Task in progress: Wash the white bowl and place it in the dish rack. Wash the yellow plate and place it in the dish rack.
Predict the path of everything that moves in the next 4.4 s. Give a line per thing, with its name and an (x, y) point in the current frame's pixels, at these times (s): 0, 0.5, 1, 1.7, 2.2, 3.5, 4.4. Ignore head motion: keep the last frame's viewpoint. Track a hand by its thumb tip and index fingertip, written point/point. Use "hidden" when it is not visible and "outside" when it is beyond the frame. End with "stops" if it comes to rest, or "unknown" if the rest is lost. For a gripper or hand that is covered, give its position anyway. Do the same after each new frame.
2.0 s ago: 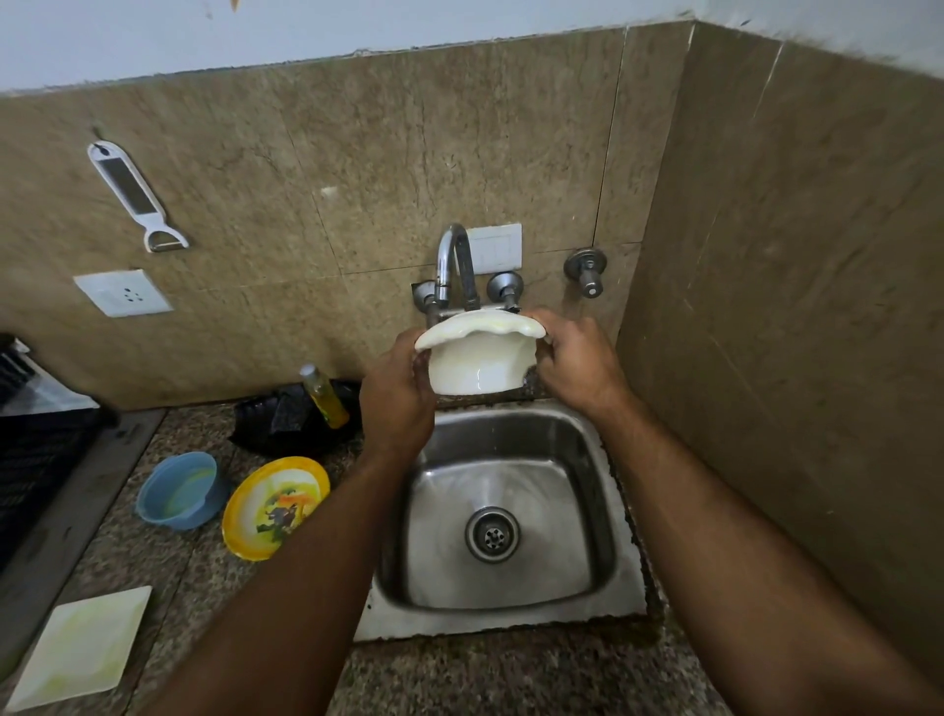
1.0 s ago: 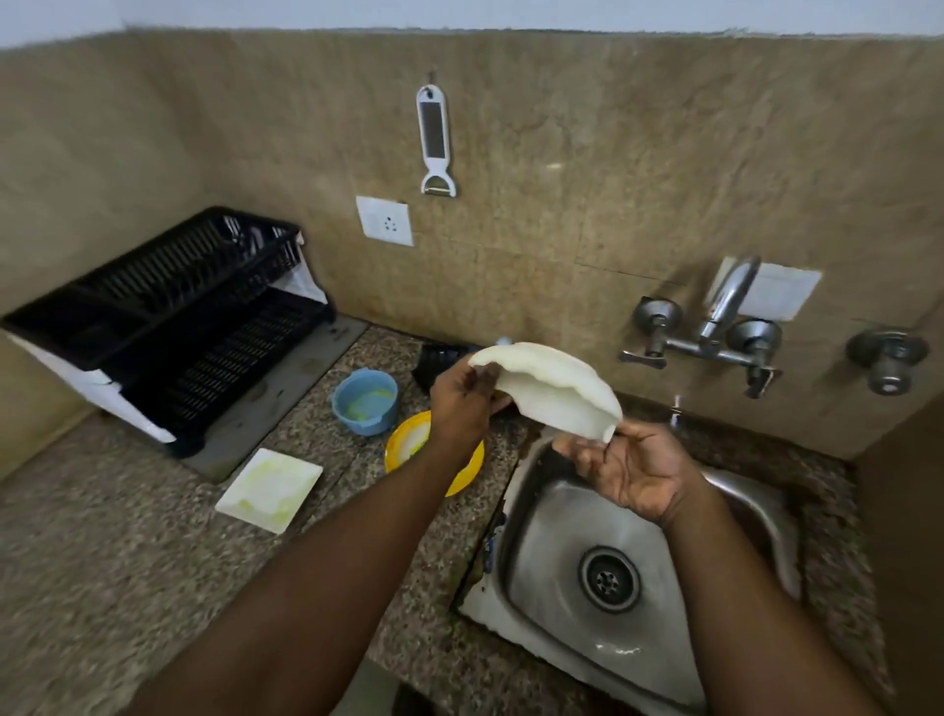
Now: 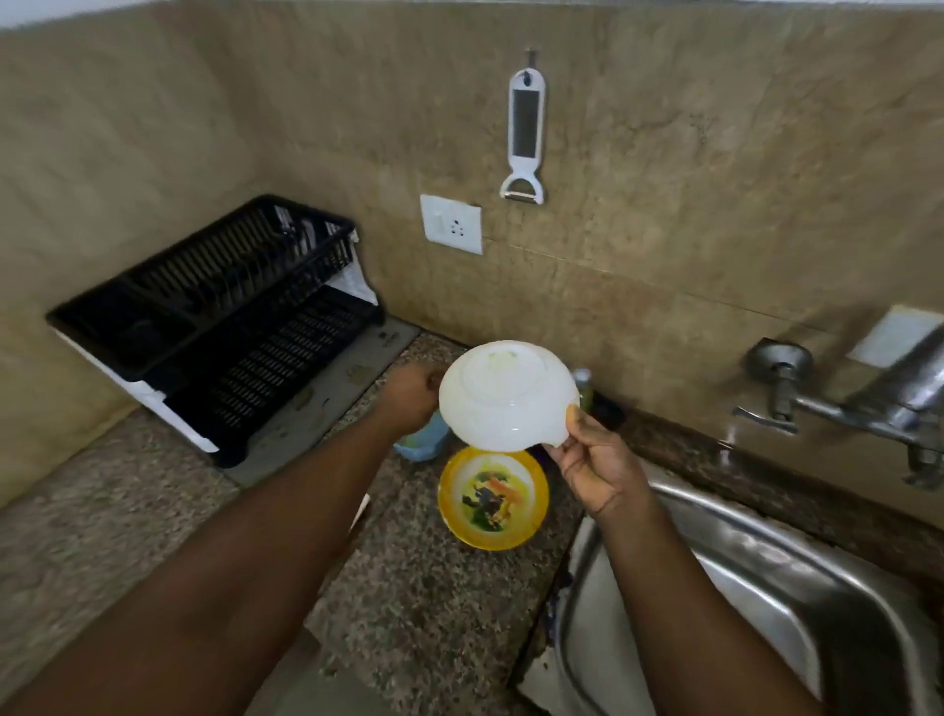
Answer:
white bowl: (507, 394) (361, 327) (322, 314) (313, 344) hidden (316, 327) (316, 327)
yellow-rimmed plate with cartoon print: (493, 496) (493, 496) (493, 496) (493, 496) (493, 496) (496, 494) (718, 508)
metal tap lever handle: (926, 472) (926, 472) (926, 472) (926, 472) (926, 472) (926, 472) outside
left hand: (444, 383)/(437, 399) (292, 316)/(300, 275) (276, 307)/(296, 267) (273, 314)/(302, 268) (279, 314)/(305, 269) (481, 502)/(458, 473) (683, 459)/(692, 491)
right hand: (566, 412)/(553, 398) (388, 332)/(392, 329) (328, 314)/(329, 314) (307, 331)/(338, 309) (311, 345)/(335, 316) (536, 522)/(541, 508) (929, 465)/outside

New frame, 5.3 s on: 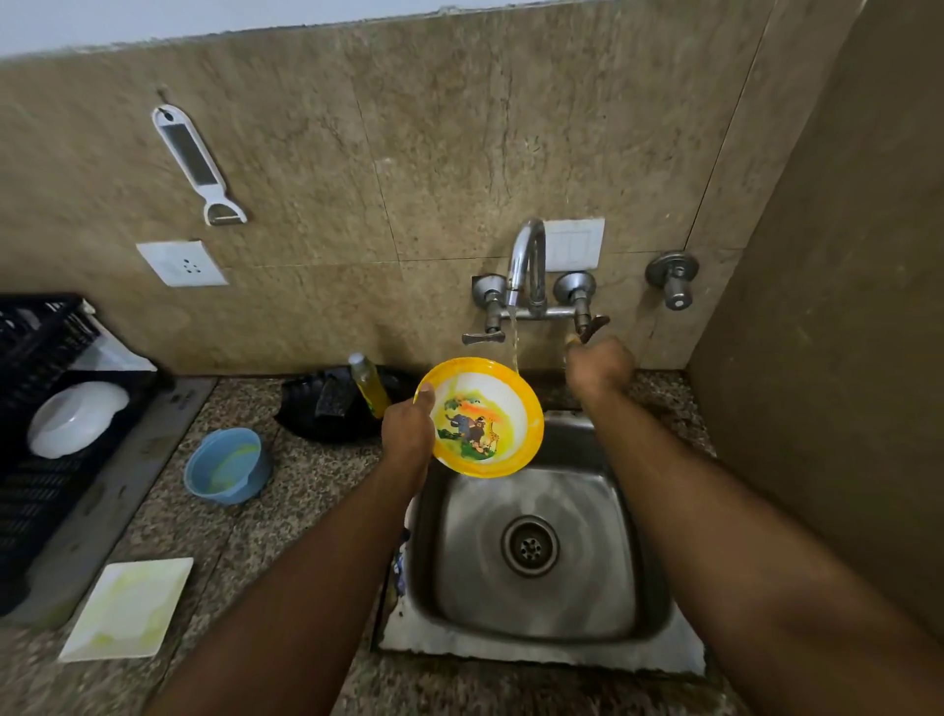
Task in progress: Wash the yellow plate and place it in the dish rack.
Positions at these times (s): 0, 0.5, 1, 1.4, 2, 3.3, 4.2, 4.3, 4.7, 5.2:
yellow-rimmed plate with cartoon print: (479, 418) (460, 406) (470, 399) (467, 388) (454, 370) (455, 353) (461, 350) (472, 352) (465, 357) (473, 354)
left hand: (426, 386)/(438, 413) (410, 361)/(420, 401) (417, 360)/(426, 395) (413, 354)/(426, 385) (393, 342)/(404, 363) (411, 375)/(418, 385) (472, 365)/(467, 374) (477, 364)/(477, 373) (474, 387)/(465, 381) (481, 378)/(480, 378)
right hand: (567, 339)/(580, 352) (504, 400)/(491, 390) (512, 379)/(510, 386) (515, 379)/(509, 384) (508, 389)/(494, 377) (495, 377)/(484, 381) (506, 385)/(492, 380) (528, 365)/(520, 381) (515, 373)/(504, 387) (531, 367)/(522, 384)

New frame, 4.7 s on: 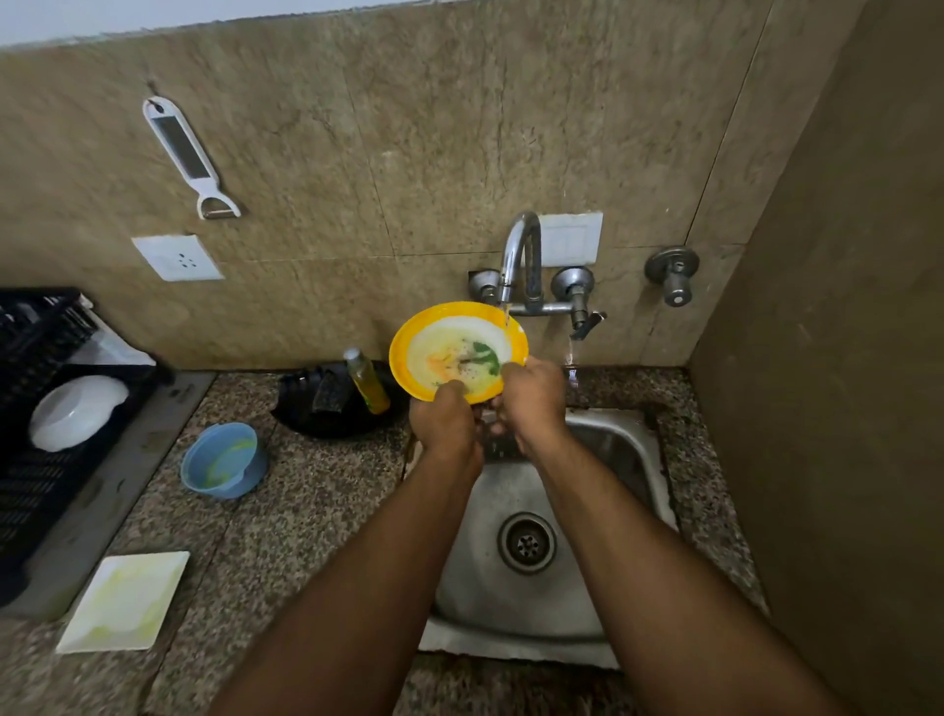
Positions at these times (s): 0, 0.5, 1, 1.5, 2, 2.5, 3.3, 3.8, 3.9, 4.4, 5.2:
yellow-rimmed plate with cartoon print: (459, 353) (466, 350) (459, 352) (460, 353) (474, 354) (478, 354) (547, 378) (573, 384) (561, 382) (522, 410) (528, 422)
left hand: (466, 384)/(459, 378) (473, 375)/(473, 375) (470, 389)/(464, 379) (480, 389)/(480, 383) (480, 399)/(484, 389) (513, 395)/(508, 397) (551, 414)/(526, 392) (564, 408)/(541, 364) (566, 416)/(535, 380) (513, 434)/(517, 411) (494, 436)/(468, 383)
right hand: (509, 370)/(497, 384) (525, 364)/(516, 381) (515, 342)/(507, 376) (506, 356)/(501, 373) (508, 384)/(503, 371) (516, 382)/(508, 370) (568, 407)/(569, 386) (566, 423)/(607, 377) (568, 424)/(600, 381) (544, 428)/(538, 417) (569, 417)/(548, 432)

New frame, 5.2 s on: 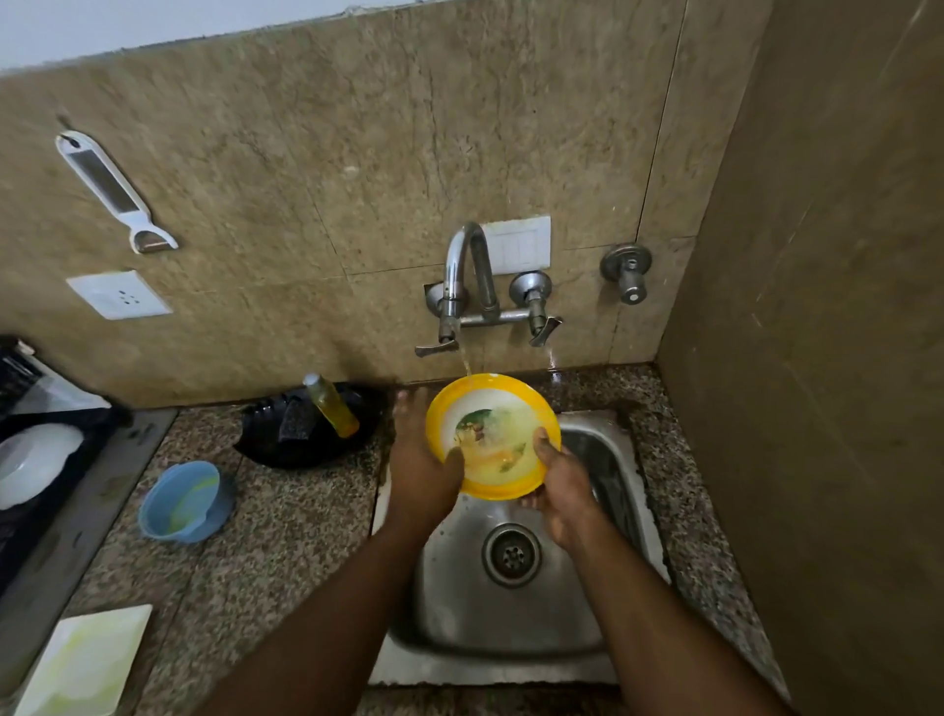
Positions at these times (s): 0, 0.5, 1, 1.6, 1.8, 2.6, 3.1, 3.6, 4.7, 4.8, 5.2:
yellow-rimmed plate with cartoon print: (493, 435) (469, 450) (470, 450) (461, 434) (451, 422) (460, 438) (460, 449) (471, 473) (486, 446) (487, 454) (485, 464)
left hand: (458, 454)/(429, 401) (444, 444)/(438, 421) (443, 456)/(443, 441) (428, 438)/(430, 425) (419, 427)/(416, 415) (425, 446)/(425, 441) (427, 459)/(429, 445) (448, 476)/(446, 465) (460, 424)/(455, 422) (447, 437)/(451, 431) (463, 446)/(465, 432)
right hand: (534, 427)/(516, 443) (503, 484)/(490, 457) (503, 516)/(488, 434) (506, 483)/(475, 413) (474, 485)/(466, 438) (497, 507)/(488, 479) (504, 452)/(490, 441) (519, 499)/(478, 447) (491, 378)/(522, 407) (499, 389)/(524, 405) (474, 404)/(484, 399)

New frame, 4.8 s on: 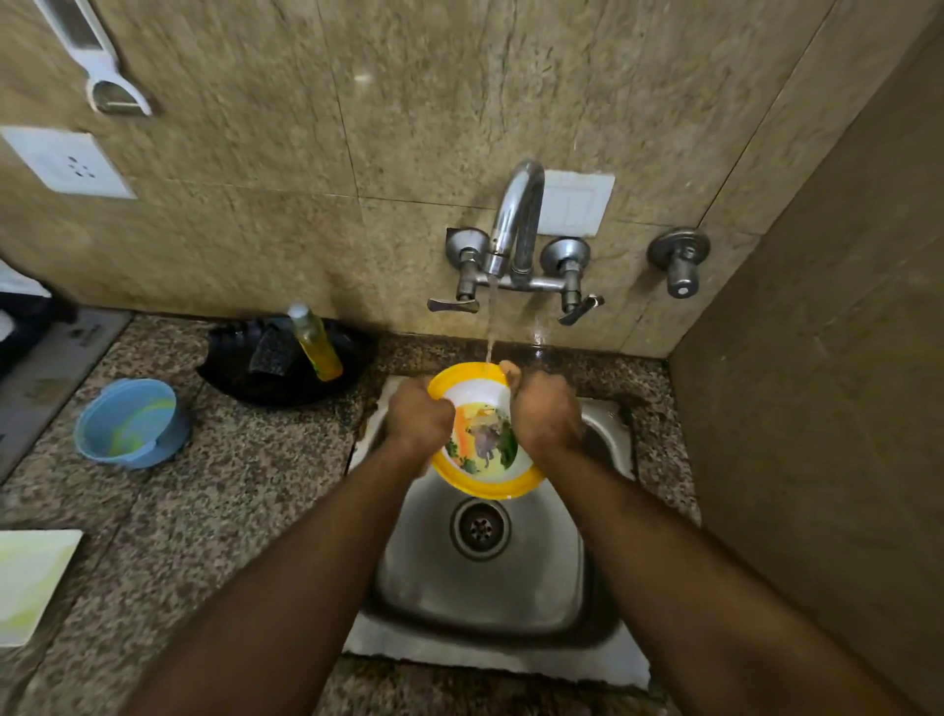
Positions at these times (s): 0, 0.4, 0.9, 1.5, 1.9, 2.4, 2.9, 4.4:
yellow-rimmed plate with cartoon print: (487, 431) (484, 443) (485, 451) (507, 426) (485, 425) (473, 421) (488, 438) (483, 434)
left hand: (449, 407)/(450, 399) (463, 419)/(467, 404) (471, 385)/(457, 413) (466, 395)/(474, 388) (451, 383)/(461, 390) (428, 393)/(441, 395) (453, 438)/(453, 423) (453, 402)/(445, 411)
right hand: (512, 364)/(534, 385) (484, 376)/(494, 372) (502, 390)/(491, 393) (550, 371)/(553, 386) (486, 446)/(495, 393) (475, 467)/(459, 455) (523, 418)/(534, 385) (495, 387)/(525, 385)

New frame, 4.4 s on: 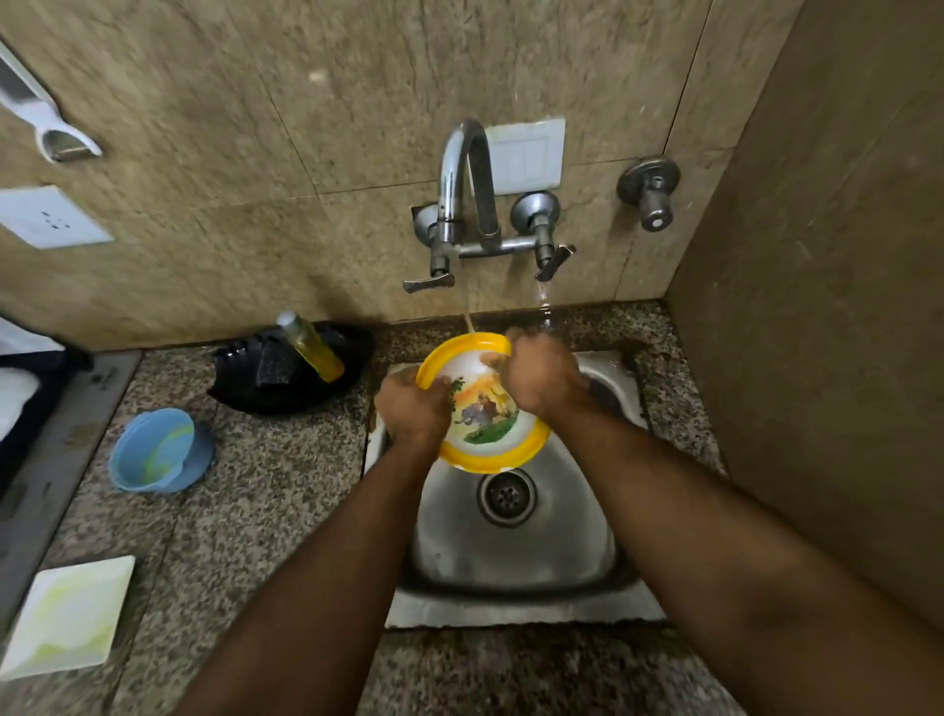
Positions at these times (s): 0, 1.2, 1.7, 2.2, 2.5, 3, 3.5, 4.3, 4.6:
yellow-rimmed plate with cartoon print: (482, 403) (475, 402) (476, 402) (476, 403) (483, 366) (487, 376) (483, 382) (463, 373) (478, 363)
left hand: (447, 378)/(441, 387) (431, 392)/(436, 406) unknown
right hand: (486, 355)/(517, 348) (466, 447)/(469, 429) unknown

